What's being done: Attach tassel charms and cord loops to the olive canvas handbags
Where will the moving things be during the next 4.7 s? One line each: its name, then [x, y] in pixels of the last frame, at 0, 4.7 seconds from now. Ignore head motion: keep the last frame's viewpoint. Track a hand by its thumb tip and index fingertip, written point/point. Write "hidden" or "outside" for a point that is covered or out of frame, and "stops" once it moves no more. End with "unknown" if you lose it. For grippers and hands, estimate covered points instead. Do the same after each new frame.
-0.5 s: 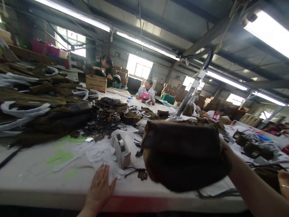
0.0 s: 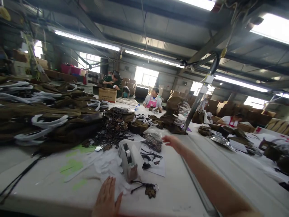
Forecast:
left hand: [120, 192]/[116, 178] [125, 210]/[127, 208]

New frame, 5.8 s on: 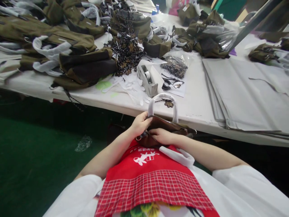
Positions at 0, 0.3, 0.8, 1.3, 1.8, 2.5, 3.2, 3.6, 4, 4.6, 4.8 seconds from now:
olive canvas handbag: [163, 131] [162, 129] [159, 126] [159, 127] [158, 128] [160, 129] [159, 128] [161, 128] stops
left hand: [154, 118]/[154, 117] [156, 118]/[156, 115] [154, 117]/[155, 114] [150, 118]/[153, 115] [146, 117]/[151, 115] [149, 120]/[155, 116] [150, 117]/[154, 114] [151, 118]/[154, 115] stops
right hand: [148, 137]/[146, 139] [150, 129]/[153, 131] [162, 122]/[163, 125] [156, 129]/[154, 125] [154, 131]/[154, 131] [157, 134]/[158, 134] [158, 127]/[156, 126] [175, 94]/[174, 97] [172, 101]/[170, 101] [175, 89]/[175, 89] [152, 91]/[151, 91]

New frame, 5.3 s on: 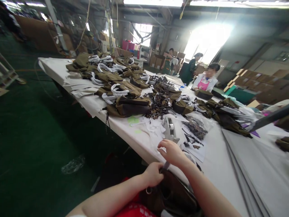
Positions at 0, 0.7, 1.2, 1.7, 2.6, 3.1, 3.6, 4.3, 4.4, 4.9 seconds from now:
olive canvas handbag: [172, 194] [171, 194] [168, 182] [165, 169] [176, 202] [184, 203] [194, 204] [186, 211] [187, 213] [185, 209]
right hand: [159, 149]/[158, 149] [159, 153]/[159, 154] [139, 134]/[138, 133] [147, 134]/[145, 138] [179, 199]/[175, 197] unknown

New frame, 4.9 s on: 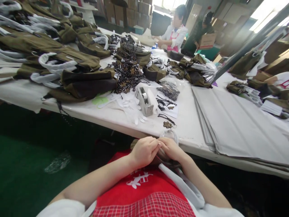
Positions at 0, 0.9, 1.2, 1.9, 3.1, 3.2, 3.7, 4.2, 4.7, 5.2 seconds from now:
olive canvas handbag: [160, 158] [155, 153] [152, 152] [156, 152] [149, 153] [149, 154] [149, 154] [148, 155] [144, 152] [148, 156]
left hand: [160, 146]/[158, 149] [147, 139]/[148, 144] [144, 137]/[146, 142] [147, 140]/[149, 144] [146, 138]/[149, 142] [146, 137]/[149, 142] [146, 138]/[149, 142] [146, 141]/[148, 143] [143, 135]/[143, 142] [147, 135]/[146, 144]
right hand: [157, 142]/[155, 146] [145, 118]/[145, 118] [141, 117]/[143, 117] [161, 118]/[161, 126] [153, 142]/[152, 145] [153, 144]/[152, 148] [152, 144]/[151, 148] [150, 144]/[152, 149] [150, 140]/[148, 143] [148, 146]/[145, 149]

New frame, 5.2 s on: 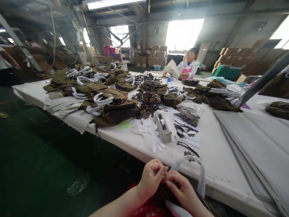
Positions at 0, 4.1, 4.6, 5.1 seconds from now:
olive canvas handbag: [168, 196] [173, 173] [179, 191] [175, 191]
coiled dark leather strap: hidden [179, 97] [173, 157] [169, 158]
left hand: [165, 166]/[164, 178] [182, 102]/[177, 99] [165, 158]/[171, 158] [167, 156]/[164, 151]
right hand: [167, 181]/[164, 185] [184, 169]/[181, 178] [186, 185]/[184, 192] [182, 184]/[179, 186]

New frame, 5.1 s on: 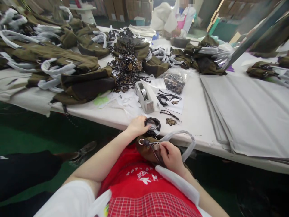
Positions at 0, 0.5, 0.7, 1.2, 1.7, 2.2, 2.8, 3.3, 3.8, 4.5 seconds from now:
olive canvas handbag: [154, 152] [155, 147] [153, 146] [153, 151] [153, 150] [153, 150] [154, 152] stops
coiled dark leather strap: [152, 126] [154, 121] [156, 121] [159, 130] [156, 125] [159, 122] stops
left hand: [150, 125]/[147, 121] [147, 118]/[149, 114] [149, 121]/[152, 111] [155, 128]/[161, 120] [155, 120]/[157, 117] [158, 115]/[158, 116] unknown
right hand: [161, 146]/[159, 147] [163, 134]/[163, 135] [159, 136]/[164, 127] [161, 134]/[159, 132] [165, 132]/[161, 130] [160, 135]/[157, 133] unknown

